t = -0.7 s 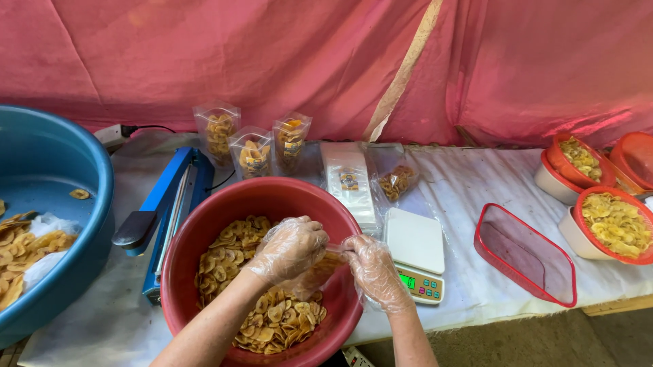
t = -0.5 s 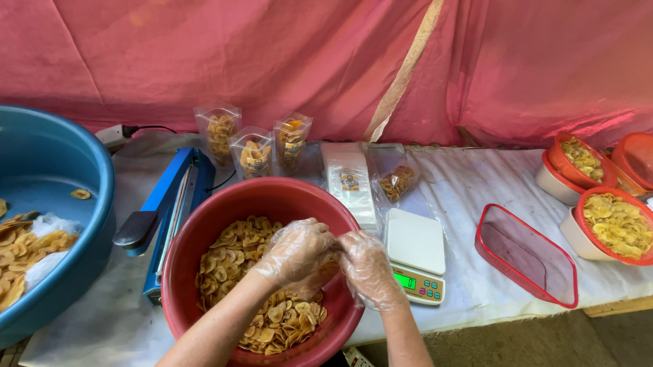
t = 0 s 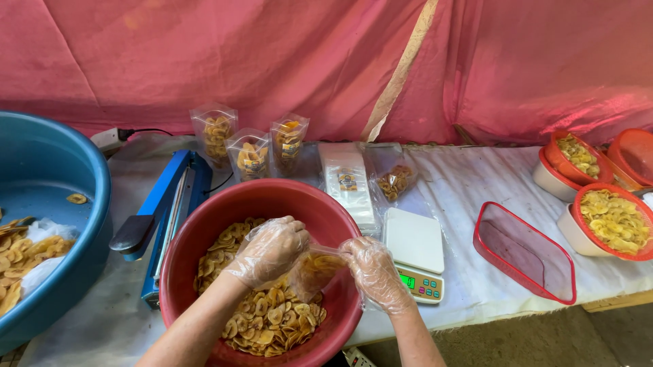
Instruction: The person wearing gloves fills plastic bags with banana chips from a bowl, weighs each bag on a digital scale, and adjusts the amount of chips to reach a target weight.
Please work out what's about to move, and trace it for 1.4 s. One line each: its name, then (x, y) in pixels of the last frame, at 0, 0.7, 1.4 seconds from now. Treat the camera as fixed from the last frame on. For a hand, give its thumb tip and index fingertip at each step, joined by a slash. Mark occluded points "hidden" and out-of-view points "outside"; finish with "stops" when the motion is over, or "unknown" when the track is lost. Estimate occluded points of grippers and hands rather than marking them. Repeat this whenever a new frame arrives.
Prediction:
clear plastic bag of banana chips: (317, 271) (432, 227) (436, 224)
left hand: (302, 250)/(299, 248) (225, 257)/(223, 244) (198, 271)/(193, 259)
right hand: (344, 256)/(344, 253) (473, 216)/(473, 212) (471, 220)/(481, 203)

